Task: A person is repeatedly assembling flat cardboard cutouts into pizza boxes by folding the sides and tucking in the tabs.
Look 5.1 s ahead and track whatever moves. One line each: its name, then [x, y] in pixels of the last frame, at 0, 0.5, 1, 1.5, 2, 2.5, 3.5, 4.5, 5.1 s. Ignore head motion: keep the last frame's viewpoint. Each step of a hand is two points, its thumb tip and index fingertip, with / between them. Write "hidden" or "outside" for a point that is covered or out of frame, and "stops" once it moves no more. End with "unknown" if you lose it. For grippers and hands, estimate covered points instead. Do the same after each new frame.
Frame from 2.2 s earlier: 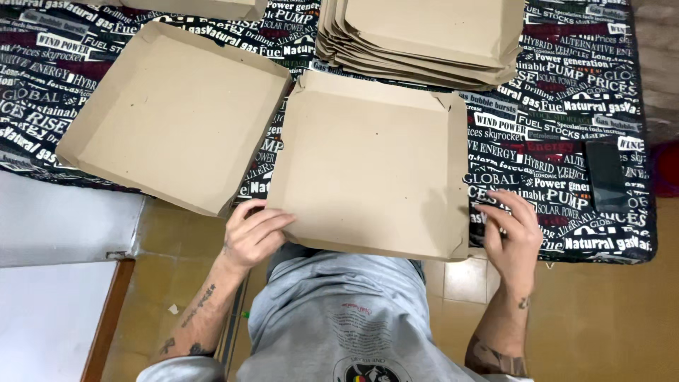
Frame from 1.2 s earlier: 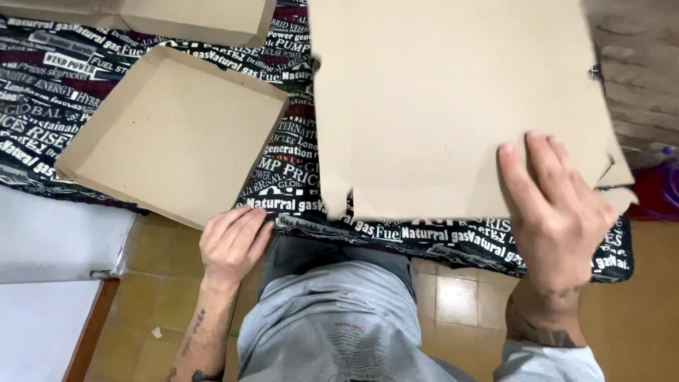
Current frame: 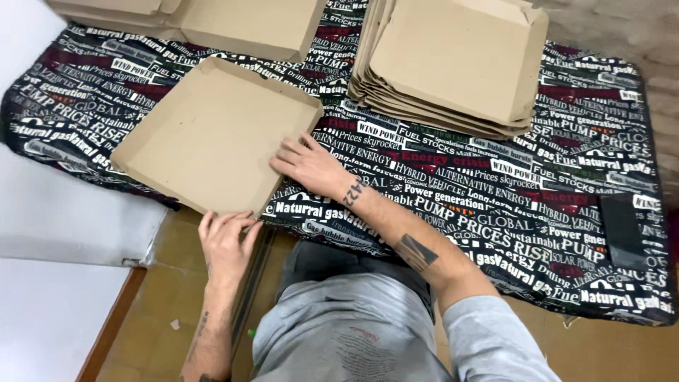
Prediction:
brown cardboard pizza box tray with notch: [217, 138] [343, 191] [424, 200] [387, 227] [382, 221] [382, 213] [445, 204] [398, 213] [431, 217]
left hand: [262, 226]/[252, 224] [310, 301]/[304, 292] [328, 266]/[328, 265] [302, 205]/[311, 204] [278, 200]/[293, 166] [338, 291]/[347, 284] [362, 262]/[364, 253] [316, 246]/[316, 244] [360, 310]/[356, 294]
right hand: [292, 168]/[280, 162] [373, 279]/[365, 272] [419, 286]/[410, 283] [434, 303]/[422, 298] [420, 300]/[412, 291] [404, 293]/[395, 276] [389, 271]/[385, 268] [474, 285]/[461, 277] [399, 309]/[392, 301]

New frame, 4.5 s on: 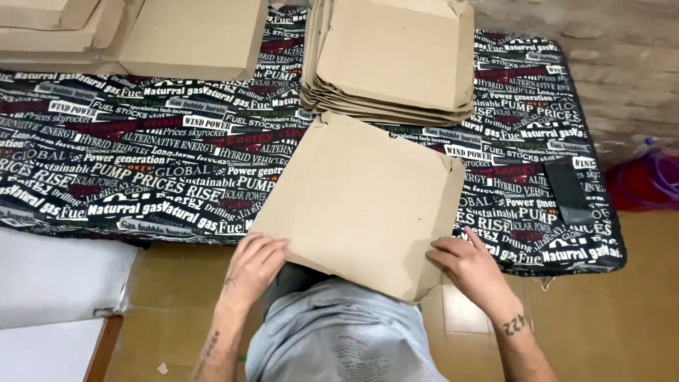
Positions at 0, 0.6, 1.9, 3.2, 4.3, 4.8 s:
brown cardboard pizza box tray with notch: [363, 207] [392, 205] [489, 84] [408, 56] stops
brown cardboard pizza box lid: [191, 35] [191, 35] [191, 35] [200, 5] [175, 136] [125, 148]
left hand: [289, 254]/[288, 252] [338, 308]/[332, 293] [327, 280]/[318, 277] [253, 72]/[231, 32] [158, 235]/[159, 216] [23, 223]/[22, 198]
right hand: [447, 263]/[434, 258] [379, 300]/[371, 293] [540, 147]/[530, 143] [355, 154]/[354, 148] [356, 157]/[351, 151] [360, 160]/[356, 150]

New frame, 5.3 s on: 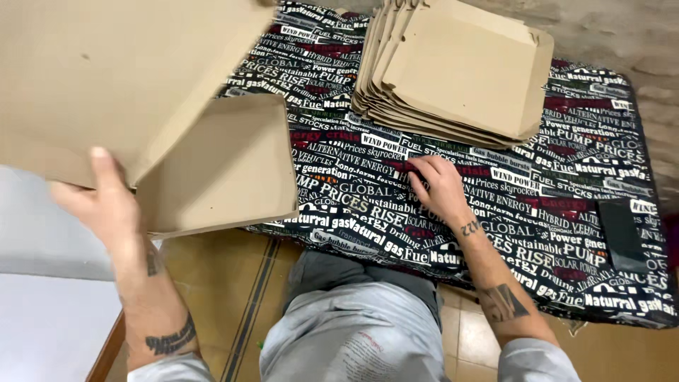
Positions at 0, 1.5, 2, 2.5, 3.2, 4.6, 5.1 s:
brown cardboard pizza box lid: [111, 74] [451, 193] [430, 202] [433, 220] [451, 207] [431, 224] [467, 227]
left hand: [106, 155]/[75, 149] [342, 265]/[339, 263] [336, 240]/[337, 242] [365, 313]/[366, 287] [357, 268]/[358, 265] [368, 309]/[372, 297] [372, 304]/[374, 306]
right hand: [411, 177]/[411, 163] [419, 277]/[408, 271] [481, 268]/[471, 258] [504, 294]/[491, 274] [407, 289]/[406, 290] [442, 309]/[444, 312] [409, 316]/[411, 311]

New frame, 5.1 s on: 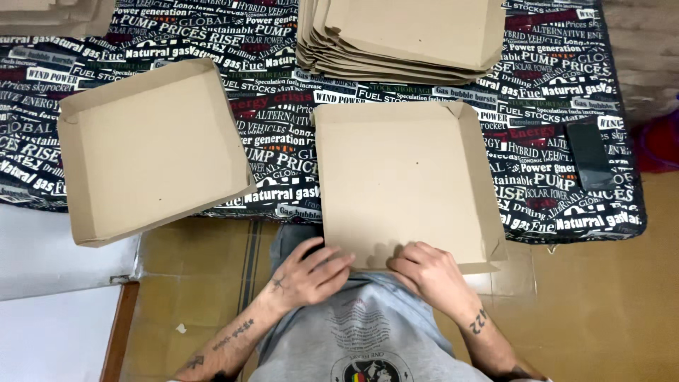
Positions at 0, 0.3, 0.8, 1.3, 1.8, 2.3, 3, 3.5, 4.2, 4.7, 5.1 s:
brown cardboard pizza box lid: [406, 186] [403, 176] [397, 171] [410, 171] outside outside outside outside [373, 6] stops
brown cardboard pizza box base: [156, 151] [156, 151] [156, 151] [156, 151] [156, 151] [156, 151] [156, 151] [156, 151] [156, 151] [156, 151] [143, 146]
left hand: [348, 268]/[350, 270] [336, 247]/[324, 251] [323, 250]/[317, 245] [312, 243]/[301, 223] [247, 213]/[229, 192] [254, 204]/[233, 183] outside outside/[299, 9] [349, 42]/[335, 11] [351, 41]/[336, 8] [270, 145]/[251, 108]
right hand: [388, 272]/[390, 266] [379, 262]/[385, 264] [381, 256]/[385, 256] [453, 214]/[433, 203] [507, 60]/[486, 43] [381, 70]/[383, 40] [452, 17]/outside [450, 23]/[463, 5] outside outside outside

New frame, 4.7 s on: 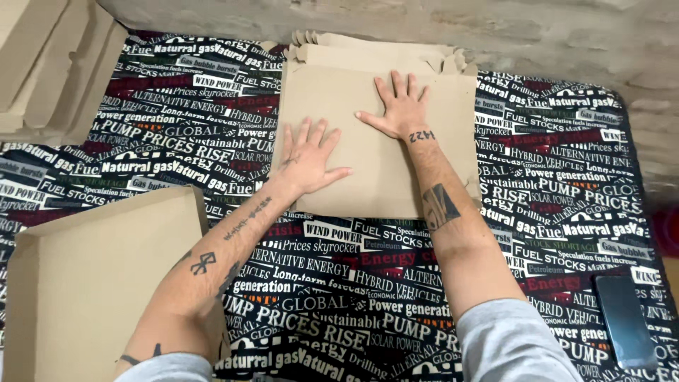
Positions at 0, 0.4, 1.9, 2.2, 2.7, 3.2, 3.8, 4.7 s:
brown cardboard pizza box base: [101, 292] [108, 295] [369, 355] [400, 347] outside outside outside [378, 357]
left hand: [352, 176]/[338, 133] [250, 312]/[232, 265] outside outside outside outside outside outside
right hand: [359, 114]/[379, 78] [355, 109]/[370, 81] outside outside outside outside outside outside/[454, 376]

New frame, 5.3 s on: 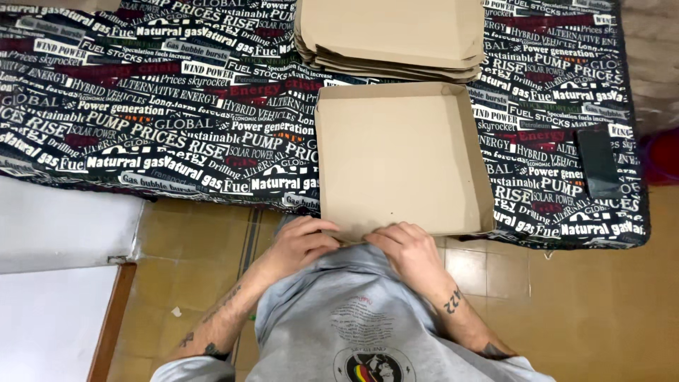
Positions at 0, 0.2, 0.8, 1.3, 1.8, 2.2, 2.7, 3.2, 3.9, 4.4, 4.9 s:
brown cardboard pizza box base: [401, 161] [402, 160] [373, 171] [377, 161] [381, 163] [383, 197] [375, 174] [371, 167] [406, 74] outside outside
black smartphone: [598, 162] [598, 162] [598, 162] [598, 162] [598, 162] [598, 162] [598, 162] [598, 162] [595, 131] [594, 116] [590, 156]
left hand: [336, 244]/[337, 245] [326, 247]/[324, 237] [278, 221]/[274, 216] [309, 220]/[296, 225] [313, 248]/[297, 242] [281, 196]/[276, 183] [279, 228]/[281, 227] [289, 237]/[265, 236] [270, 121]/[279, 125] [353, 19]/[330, 15] [414, 30]/outside
right hand: [379, 243]/[370, 241] [385, 240]/[375, 240] [468, 212]/[461, 214] [442, 219]/[431, 213] [369, 248]/[360, 248] [442, 272]/[430, 271] [465, 217]/[462, 212] [452, 207]/[454, 205] [532, 114]/[540, 120] [571, 116]/[595, 96] [577, 159]/[612, 150]

